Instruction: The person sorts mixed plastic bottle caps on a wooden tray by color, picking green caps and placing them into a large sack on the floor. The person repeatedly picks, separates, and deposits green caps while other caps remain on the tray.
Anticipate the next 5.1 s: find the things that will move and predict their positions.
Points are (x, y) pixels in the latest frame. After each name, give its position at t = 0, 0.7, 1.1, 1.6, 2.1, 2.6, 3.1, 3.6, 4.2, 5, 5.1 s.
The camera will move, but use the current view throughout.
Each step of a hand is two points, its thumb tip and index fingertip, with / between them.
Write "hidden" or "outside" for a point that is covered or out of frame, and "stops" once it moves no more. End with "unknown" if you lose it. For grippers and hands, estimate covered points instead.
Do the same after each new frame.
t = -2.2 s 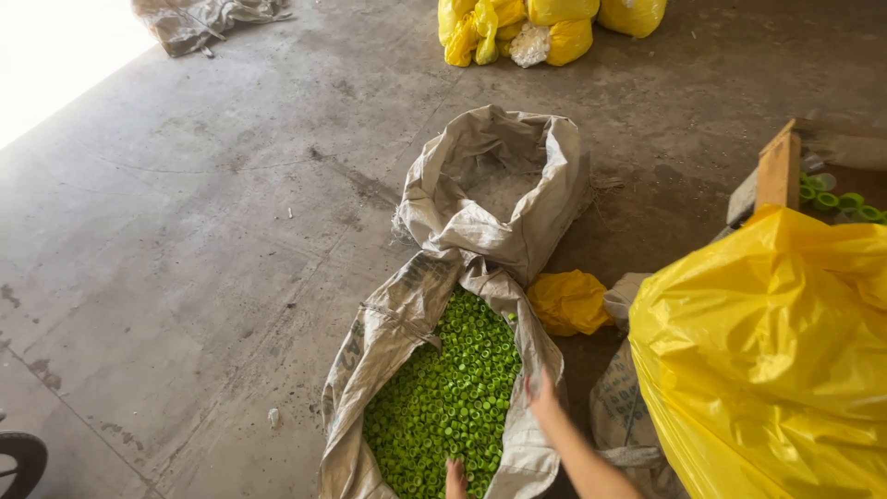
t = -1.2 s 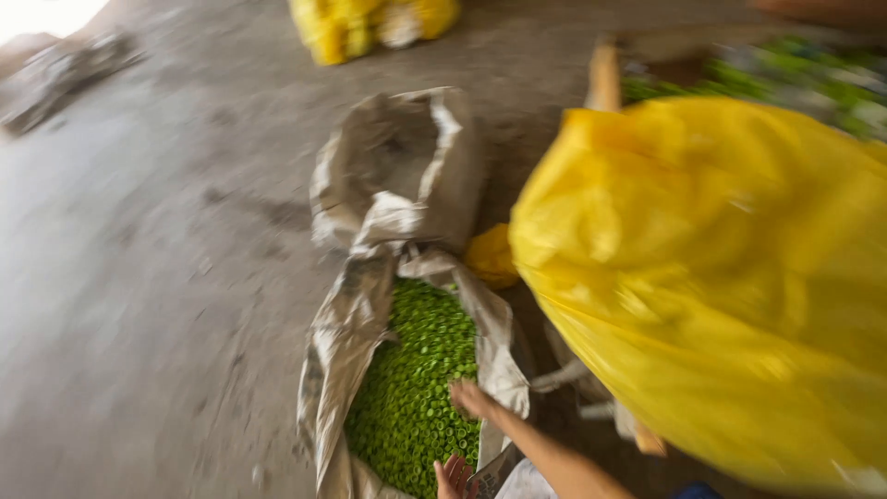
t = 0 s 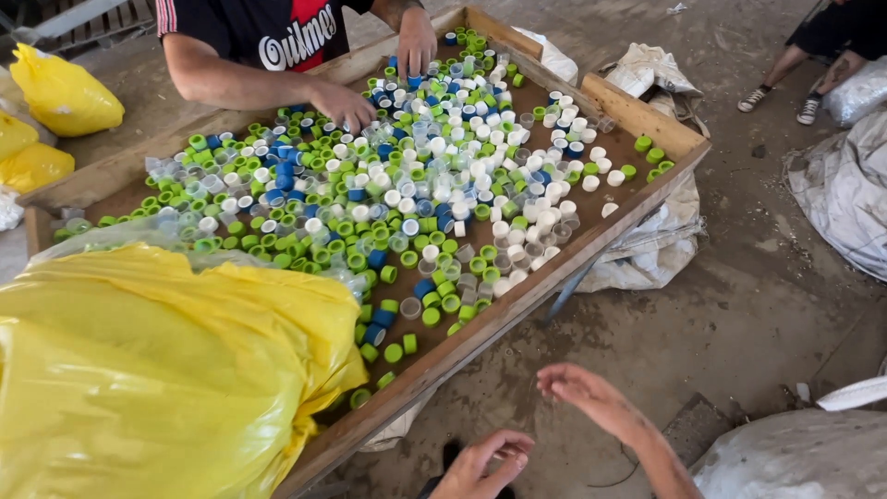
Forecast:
bunch of blue caps: hidden hidden hidden (454, 207) (448, 206) (451, 196) (456, 202) (455, 208) (437, 187) (371, 206) (383, 239)
bunch of blue caps: hidden hidden hidden (480, 188) (486, 161) (473, 189) (481, 188) (485, 194) (503, 127) (494, 157) (485, 182)
left hand: (524, 453)/(533, 446) (475, 277)/(458, 254) (457, 214)/(457, 198) (463, 212)/(460, 196) (459, 214)/(454, 190) (459, 197)/(452, 185) (462, 200)/(457, 190) (453, 205)/(455, 190) (442, 179)/(443, 174) (391, 181)/(392, 193) (389, 210)/(383, 218)
right hand: (553, 393)/(537, 382) (494, 199)/(486, 193) (487, 208)/(483, 202) (482, 197)/(488, 187) (481, 165)/(475, 163) (474, 196)/(463, 182) (481, 198)/(476, 186) (487, 205)/(478, 191) (495, 108)/(490, 129) (487, 169)/(487, 176) (477, 195)/(471, 194)

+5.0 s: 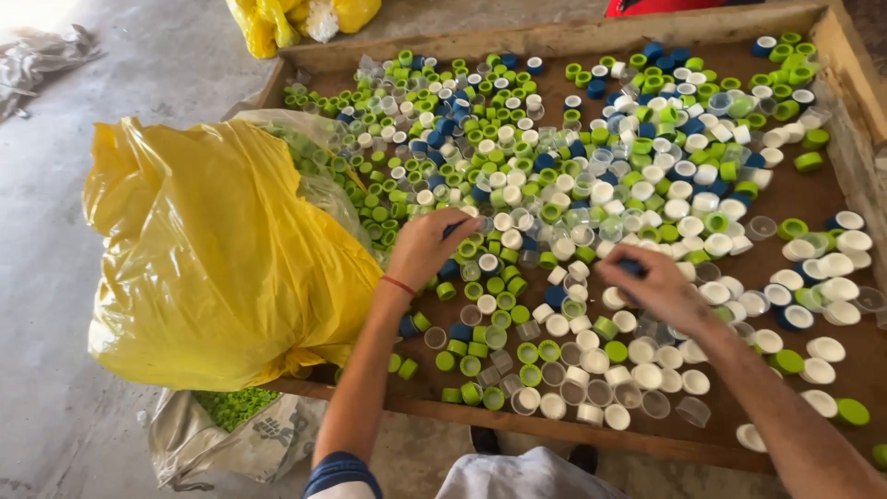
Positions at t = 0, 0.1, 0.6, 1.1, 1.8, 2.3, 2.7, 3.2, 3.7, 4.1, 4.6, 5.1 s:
bunch of blue caps: (452, 230) (451, 263) (452, 266) (458, 257) (448, 247) (448, 247) (448, 247) (448, 247) (448, 247) (448, 247) hidden hidden
bunch of blue caps: (629, 268) (594, 286) (573, 305) (576, 302) hidden hidden hidden hidden hidden hidden hidden hidden
handful of green caps: hidden hidden hidden hidden hidden (498, 301) (507, 293) (506, 298) (504, 273) (501, 286) (492, 284) (503, 280)
left hand: (481, 223)/(477, 232) (469, 243)/(462, 245) (460, 274)/(451, 256) (469, 262)/(468, 241) (502, 310)/(502, 277) (503, 317)/(502, 282) (492, 300)/(505, 284) (499, 297)/(514, 287) (491, 274)/(522, 249) (489, 260)/(520, 261) (498, 258)/(514, 267) (509, 262)/(516, 264)
right hand: (607, 275)/(604, 280) (572, 293)/(568, 285) (556, 311)/(564, 294) (561, 308)/(573, 292) (504, 319)/(510, 287) (510, 314)/(510, 285) (523, 320)/(517, 293) (517, 326)/(514, 304) (517, 294)/(514, 272) (510, 290)/(499, 272) (516, 281)/(509, 263) (672, 219)/(670, 213)

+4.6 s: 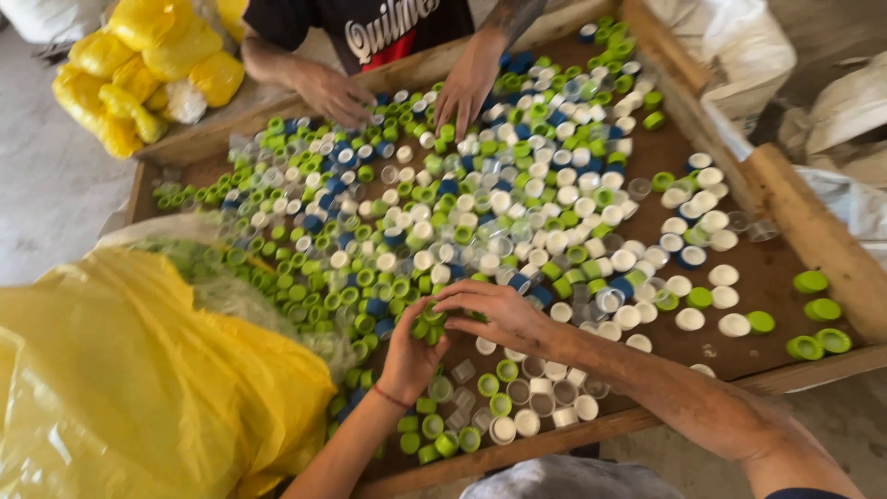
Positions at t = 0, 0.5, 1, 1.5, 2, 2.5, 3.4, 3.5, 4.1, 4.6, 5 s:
handful of green caps: (428, 326) (435, 321) (438, 328) (439, 332) (440, 330) (443, 327) (440, 332) (440, 329) (405, 309) (423, 309) (417, 318)
handful of green caps: hidden hidden hidden (594, 176) (632, 155) (620, 187) (629, 166) (633, 169) (581, 249) (573, 251) (557, 230)
left hand: (424, 299)/(444, 300) (434, 301)/(443, 299) (436, 302)/(447, 306) (439, 304)/(450, 312) (441, 303)/(452, 313) (450, 306)/(450, 310) (446, 311)/(449, 312) (446, 311)/(453, 308) (405, 287)/(410, 293) (427, 304)/(427, 294) (422, 322)/(426, 312)
right hand: (445, 320)/(432, 306) (563, 206)/(560, 200) (554, 231)/(561, 222) (600, 152)/(588, 174) (605, 145)/(615, 155) (599, 202)/(608, 192) (616, 148)/(616, 166) (616, 150)/(626, 166) (587, 256)/(594, 252) (577, 268)/(587, 258) (536, 240)/(561, 241)

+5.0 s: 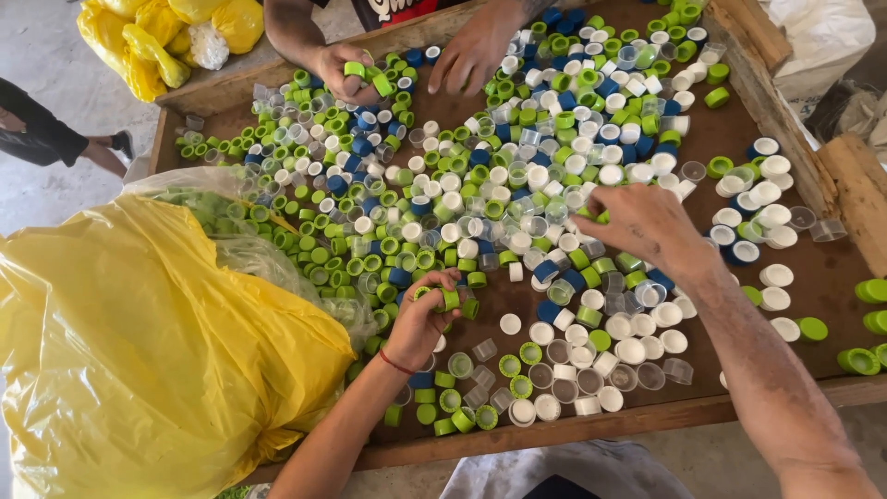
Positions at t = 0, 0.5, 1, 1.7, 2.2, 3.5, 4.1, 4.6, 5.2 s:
handful of green caps: (439, 298) (430, 298) (436, 294) (436, 319) (431, 318) outside outside outside outside
handful of green caps: (596, 216) (512, 290) (492, 310) (471, 307) (486, 300) (489, 310) outside outside (153, 445)
left hand: (445, 302)/(449, 292) (440, 301)/(439, 297) (436, 275)/(447, 276) (449, 338)/(443, 319) (443, 328)/(437, 317) outside outside outside outside
right hand: (572, 226)/(598, 229) (494, 308)/(514, 295) (476, 321)/(481, 300) (478, 317)/(465, 316) (478, 303)/(470, 294) (500, 311)/(471, 306) outside outside (144, 437)/(142, 439)

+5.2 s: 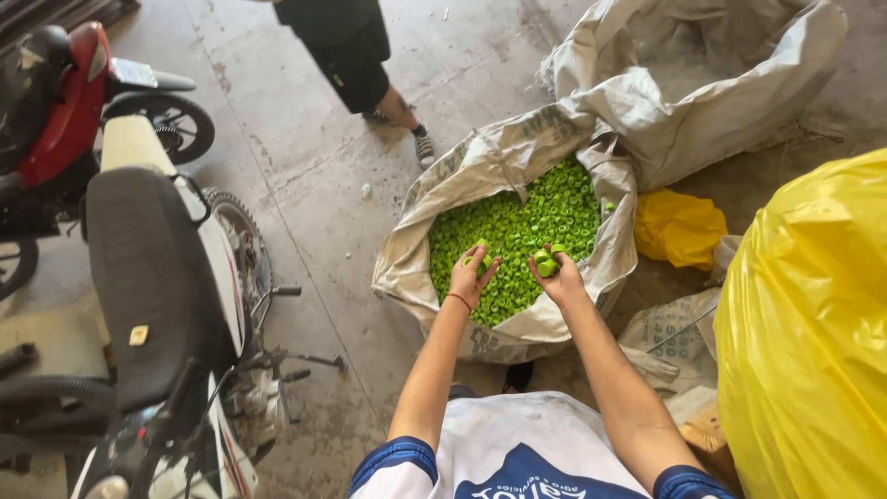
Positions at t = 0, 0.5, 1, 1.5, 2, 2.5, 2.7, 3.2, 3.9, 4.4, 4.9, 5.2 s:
handful of green caps: (478, 259) (481, 212) (464, 209) (471, 224) (463, 208) hidden hidden hidden hidden hidden hidden hidden
handful of green caps: (547, 259) (545, 220) (525, 229) hidden hidden hidden hidden hidden hidden hidden hidden hidden
left hand: (485, 242)/(481, 243) (484, 203)/(476, 205) (472, 200)/(468, 205) (478, 201)/(477, 211) (462, 192)/(459, 201) (493, 279)/(486, 282) (574, 397)/(571, 396) outside outside outside outside outside
right hand: (553, 248)/(545, 242) (543, 220)/(541, 212) (527, 233)/(534, 222) (545, 312)/(547, 306) outside outside outside outside outside outside outside outside

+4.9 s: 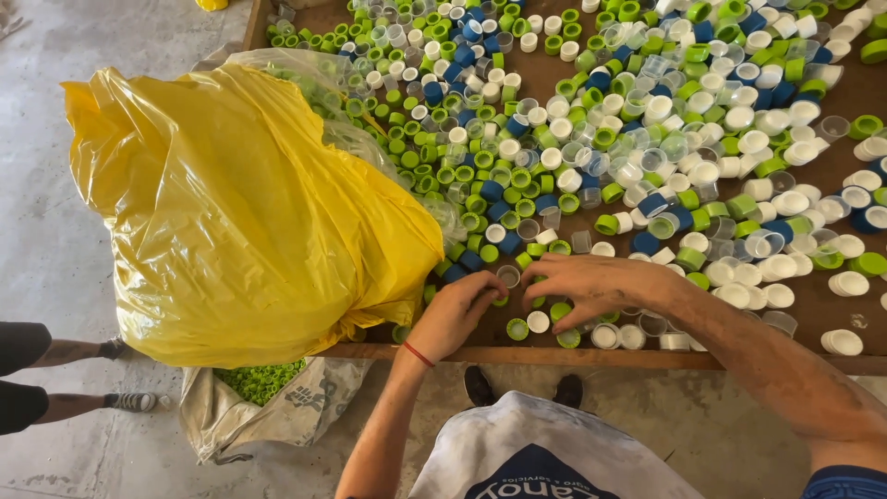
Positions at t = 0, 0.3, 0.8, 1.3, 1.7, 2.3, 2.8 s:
handful of green caps: (498, 297) (515, 325) (506, 325) (508, 307) (506, 309) (498, 239) (514, 250)
handful of green caps: hidden (548, 264) (558, 231) (559, 230) (561, 229) (611, 196) (555, 270)
left hand: (498, 295)/(506, 292) (525, 334)/(517, 311) (521, 304)/(513, 299) (528, 334)/(496, 292) (524, 324)/(499, 301) (493, 214)/(512, 209) (493, 229)/(510, 223)
right hand: (555, 329)/(521, 305) (555, 286)/(533, 268) (566, 215)/(543, 206) (564, 208)/(542, 207) (564, 206)/(544, 205) (612, 159)/(591, 184) (538, 279)/(532, 260)

